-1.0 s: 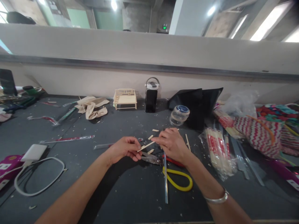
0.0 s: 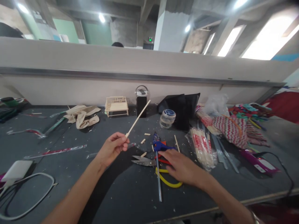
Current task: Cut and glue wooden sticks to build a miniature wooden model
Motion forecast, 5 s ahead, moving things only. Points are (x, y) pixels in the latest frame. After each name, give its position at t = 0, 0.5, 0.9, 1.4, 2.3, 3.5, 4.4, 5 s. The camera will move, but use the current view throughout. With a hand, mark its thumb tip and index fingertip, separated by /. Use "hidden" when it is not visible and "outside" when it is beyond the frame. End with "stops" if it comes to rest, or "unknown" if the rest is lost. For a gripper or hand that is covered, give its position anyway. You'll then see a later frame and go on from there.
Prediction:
long wooden stick: (138, 118) (146, 126) (132, 114) (149, 117) (173, 133) (173, 158) (171, 171) (169, 172)
scissors with red and yellow handles: (159, 167) (163, 169) (171, 185) (169, 181) (173, 174) (177, 205) (182, 218) (181, 220)
left hand: (127, 138)/(125, 139) (126, 139)/(124, 139) (123, 137)/(121, 132) (130, 140)/(126, 137) (159, 150)/(155, 148) (162, 173)/(159, 186) (162, 184)/(159, 200) (161, 184)/(155, 200)
right hand: (169, 163)/(159, 154) (175, 175)/(161, 158) (176, 200)/(162, 190) (156, 179)/(153, 163) (160, 169)/(155, 161) (165, 206)/(162, 204) outside outside

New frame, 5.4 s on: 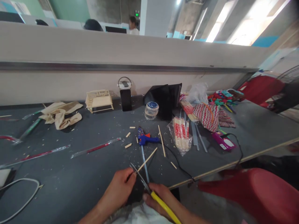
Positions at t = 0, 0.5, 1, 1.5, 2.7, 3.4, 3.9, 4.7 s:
long wooden stick: (147, 161) (147, 162) (149, 162) (148, 161) hidden (156, 147) (159, 145) (159, 142)
scissors with red and yellow handles: (153, 195) (152, 196) (151, 191) (153, 196) (154, 184) stops
right hand: (142, 201)/(147, 203) (143, 202)/(148, 203) (144, 199)/(148, 202) (143, 199)/(149, 202) (146, 186)/(143, 180) (150, 185)/(140, 177) (156, 183)/(144, 162) (158, 179)/(143, 166)

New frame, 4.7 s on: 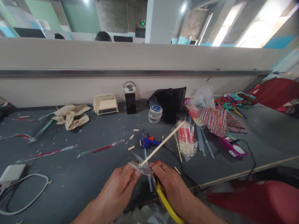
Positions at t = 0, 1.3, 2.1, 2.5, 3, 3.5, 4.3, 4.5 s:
long wooden stick: (162, 144) (153, 165) (149, 164) (134, 140) (150, 153) (156, 156) (157, 160) (158, 159)
scissors with red and yellow handles: (158, 187) (156, 199) (155, 199) (169, 185) (167, 167) stops
left hand: (140, 171)/(142, 181) (136, 183)/(138, 190) (135, 179)/(137, 187) (120, 157)/(119, 168) (134, 168)/(131, 181) (133, 168)/(131, 178) (133, 172)/(134, 180) (133, 170)/(134, 177)
right hand: (160, 182)/(145, 168) (147, 208)/(148, 208) (148, 204)/(150, 209) (168, 190)/(160, 171) (147, 159)/(142, 150) (143, 161)/(146, 162) (143, 167)/(146, 167) (141, 165)/(147, 165)

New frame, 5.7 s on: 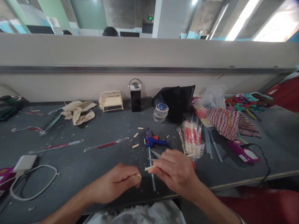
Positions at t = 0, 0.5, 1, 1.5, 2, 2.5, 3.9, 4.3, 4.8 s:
long wooden stick: (167, 165) (168, 145) (163, 155) stops
short wooden stick pieces: (139, 177) (135, 163) (138, 167) (136, 163) (134, 159) (131, 164) (130, 161) (127, 158) (126, 158)
left hand: (139, 175)/(136, 187) (135, 162)/(142, 164) (140, 163)/(142, 174) (137, 161)/(141, 165) (134, 159)/(139, 161) (131, 161)/(136, 165) (129, 161)/(131, 162) (126, 158)/(130, 155) (126, 157)/(129, 152)
right hand: (150, 168)/(155, 169) (162, 143)/(158, 138) (142, 161)/(139, 164) (138, 158)/(136, 160) (136, 156)/(133, 156) (133, 159)/(131, 156) (151, 148)/(147, 143) (160, 145)/(154, 136) (159, 139)/(156, 133)

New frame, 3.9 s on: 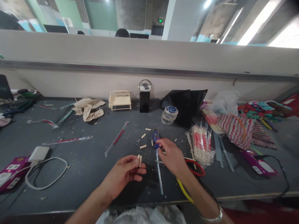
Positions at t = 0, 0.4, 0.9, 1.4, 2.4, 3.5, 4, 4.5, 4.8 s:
blue hot glue gun: (157, 142) (159, 142) (163, 138) (201, 121) (169, 164) hidden hidden hidden (161, 166)
short wooden stick pieces: (140, 161) (138, 157) (137, 157) (135, 156) (138, 154) (138, 154) (138, 155) (137, 153) (137, 152)
left hand: (140, 160)/(141, 161) (137, 157)/(140, 154) (137, 156)/(140, 152) (135, 154)/(138, 149) (138, 155)/(140, 149) stops
right hand: (160, 149)/(156, 144) (168, 147)/(162, 137) (168, 142)/(165, 135) (192, 125)/(190, 122) (165, 173)/(161, 172) unknown

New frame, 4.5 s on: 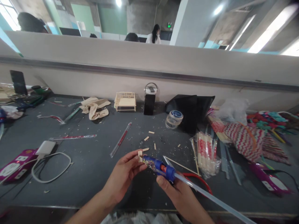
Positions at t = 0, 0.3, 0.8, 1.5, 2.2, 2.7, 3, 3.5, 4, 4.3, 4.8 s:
blue hot glue gun: hidden (164, 171) (164, 171) (166, 174) (174, 149) (177, 152) stops
short wooden stick pieces: (140, 155) (140, 154) (140, 154) (139, 155) (140, 157) (148, 165) (149, 169) (150, 167) (152, 166) (153, 171) (152, 172)
left hand: (141, 156)/(143, 151) (141, 156)/(143, 151) (141, 156)/(143, 150) (140, 154)/(141, 150) (140, 157)/(144, 154) (148, 166)/(152, 162) (151, 169)/(155, 168) (154, 171)/(157, 173) (153, 168)/(157, 172) (155, 171)/(155, 180) (156, 172)/(150, 181)

